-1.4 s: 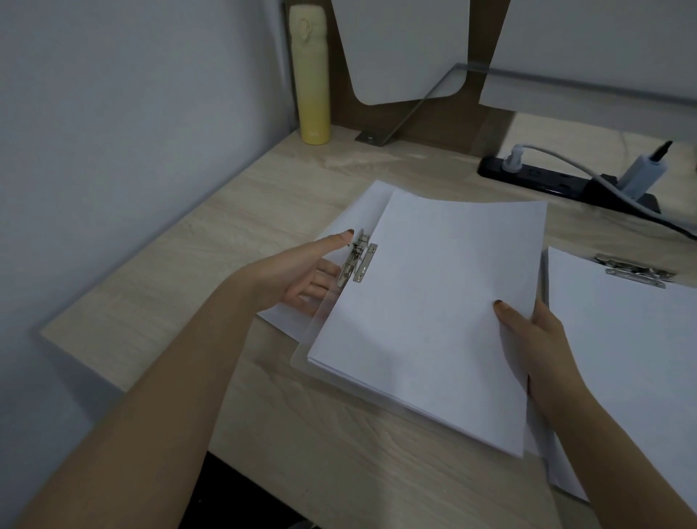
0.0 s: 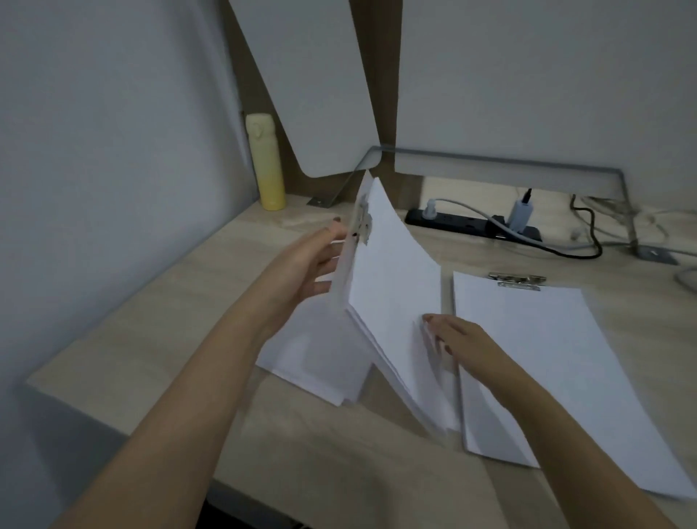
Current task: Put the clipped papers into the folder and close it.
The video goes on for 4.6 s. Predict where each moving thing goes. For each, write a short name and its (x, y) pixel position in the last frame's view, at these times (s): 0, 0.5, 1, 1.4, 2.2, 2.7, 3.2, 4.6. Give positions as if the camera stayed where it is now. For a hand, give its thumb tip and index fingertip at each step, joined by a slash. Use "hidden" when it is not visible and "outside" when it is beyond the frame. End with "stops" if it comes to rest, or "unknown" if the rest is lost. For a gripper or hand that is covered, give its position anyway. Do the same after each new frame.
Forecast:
translucent folder with clipped papers: (446, 333) (579, 333) (550, 375) (527, 341) (330, 305) (320, 309) (304, 267) (300, 240)
translucent folder with clipped papers: (314, 344) (314, 344) (314, 344) (314, 344) (314, 344) hidden hidden (264, 267)
left hand: (351, 226)/(363, 234) (496, 288)/(496, 276) (492, 342)/(485, 348) (481, 308)/(472, 300) (279, 283)/(277, 286) (250, 306)/(256, 287) (225, 268)/(236, 264) (220, 243)/(231, 250)
right hand: (429, 317)/(415, 315) outside/(599, 280) (646, 399)/(632, 394) (616, 372)/(613, 361) (380, 316)/(384, 325) (361, 340)/(390, 324) (337, 287)/(372, 273) (336, 259)/(362, 247)

